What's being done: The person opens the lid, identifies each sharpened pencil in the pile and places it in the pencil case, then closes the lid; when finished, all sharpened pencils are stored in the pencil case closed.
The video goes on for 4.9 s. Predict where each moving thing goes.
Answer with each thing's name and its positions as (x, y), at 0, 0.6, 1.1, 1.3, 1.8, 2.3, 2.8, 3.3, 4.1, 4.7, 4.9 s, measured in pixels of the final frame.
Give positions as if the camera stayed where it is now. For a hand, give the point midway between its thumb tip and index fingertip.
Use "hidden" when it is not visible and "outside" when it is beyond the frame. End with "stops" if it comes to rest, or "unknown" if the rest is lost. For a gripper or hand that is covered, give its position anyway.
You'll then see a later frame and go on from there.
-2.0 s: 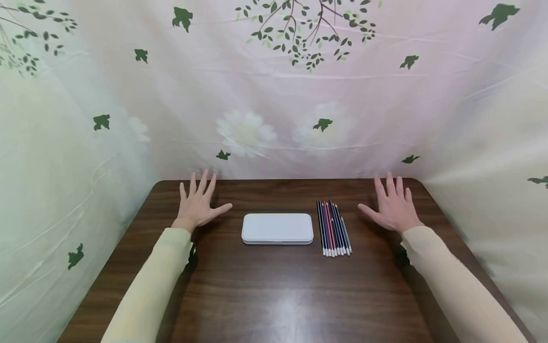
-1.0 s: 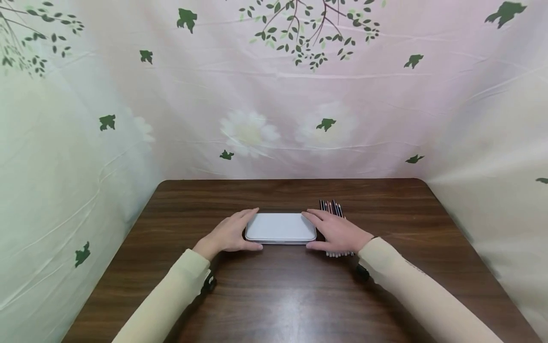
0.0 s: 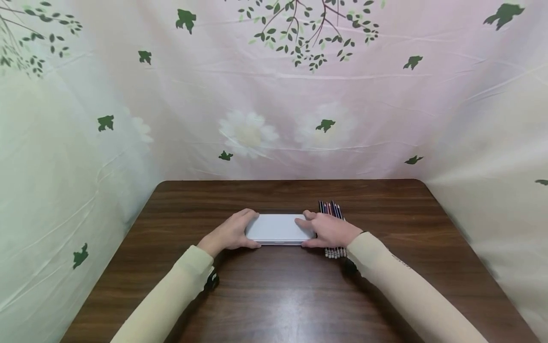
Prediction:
white pencil case: (280, 229) (280, 230) (280, 230) (280, 226) (279, 219) stops
right hand: (303, 236) (303, 230) (310, 222) (312, 212) (312, 199) (314, 204) (314, 213) (315, 212) (352, 234) stops

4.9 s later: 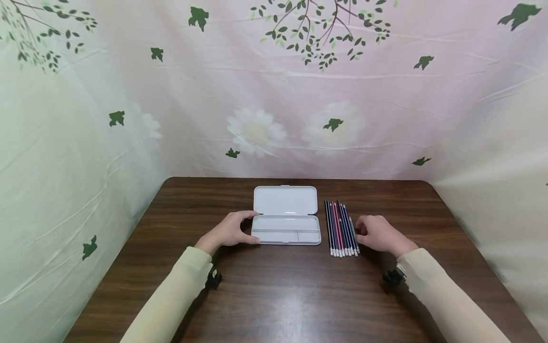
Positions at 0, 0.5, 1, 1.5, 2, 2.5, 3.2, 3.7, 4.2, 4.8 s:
short green pencil: (354, 233) (354, 233) (362, 227) (358, 219) (307, 228) (280, 234) (278, 239) stops
right hand: (361, 236) (361, 236) (374, 239) (368, 228) (314, 231) (287, 236) (286, 238) (317, 229) (351, 229) (358, 232)

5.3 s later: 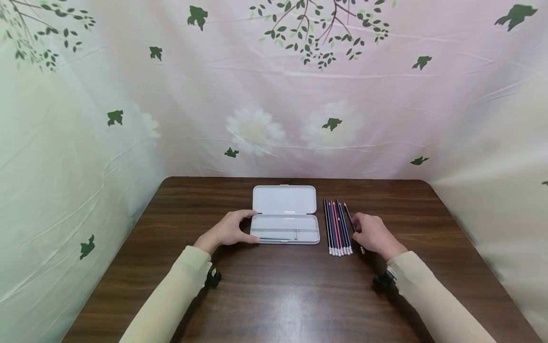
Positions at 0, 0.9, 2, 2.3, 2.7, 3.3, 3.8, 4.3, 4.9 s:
long dark blue pencil: (354, 227) (358, 226) (339, 219) (324, 221) (308, 222) (293, 222) (285, 225) stops
right hand: (360, 231) (366, 234) (351, 225) (337, 226) (319, 225) (304, 224) (297, 225) (308, 223) (338, 225)

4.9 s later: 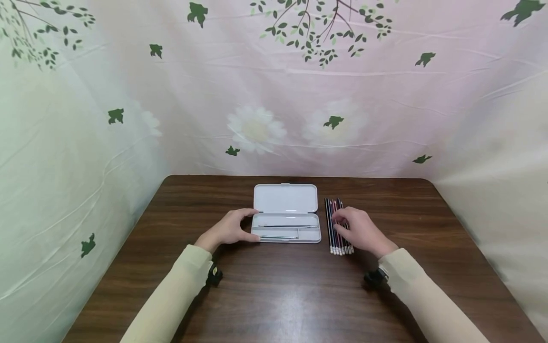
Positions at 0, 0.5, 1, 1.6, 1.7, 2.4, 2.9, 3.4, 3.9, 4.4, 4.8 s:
long dark blue pencil: (347, 228) (347, 228) (348, 227) (351, 226) (351, 226) (353, 225) (354, 222) (338, 215) (309, 220) (289, 220) (283, 221)
right hand: (339, 224) (352, 227) (354, 228) (358, 228) (358, 228) (360, 230) (362, 227) (350, 221) (321, 222) (300, 222) (295, 221)

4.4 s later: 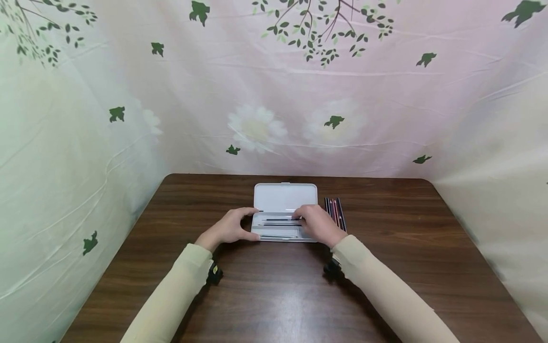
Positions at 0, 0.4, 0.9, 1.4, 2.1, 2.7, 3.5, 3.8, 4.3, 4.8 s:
short dark green pencil: (343, 235) (343, 235) (343, 235) (343, 235) (343, 235) (343, 235) (347, 235) (347, 234) (345, 222) (328, 221)
long dark blue pencil: (342, 215) (342, 215) (342, 215) (342, 215) (342, 215) (342, 215) (346, 209) (353, 222) stops
right hand: (301, 221) (295, 221) (299, 220) (330, 214) (347, 228) (345, 228) (349, 229) (349, 230) (350, 226) (334, 225)

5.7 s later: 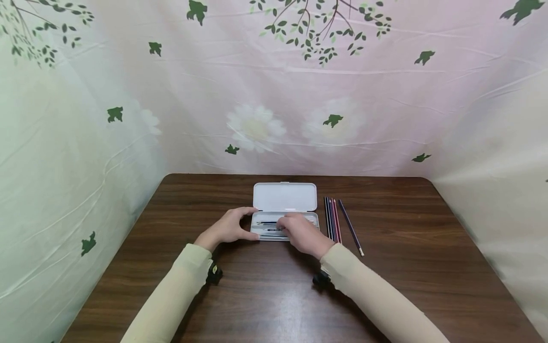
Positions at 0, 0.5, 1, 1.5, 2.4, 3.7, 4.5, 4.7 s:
red pencil: (337, 224) (337, 224) (337, 224) (337, 224) (339, 225) (340, 215) (306, 215) (298, 217)
right hand: (284, 232) (277, 232) (277, 231) (304, 228) (344, 227) (349, 228) (317, 217) (309, 218)

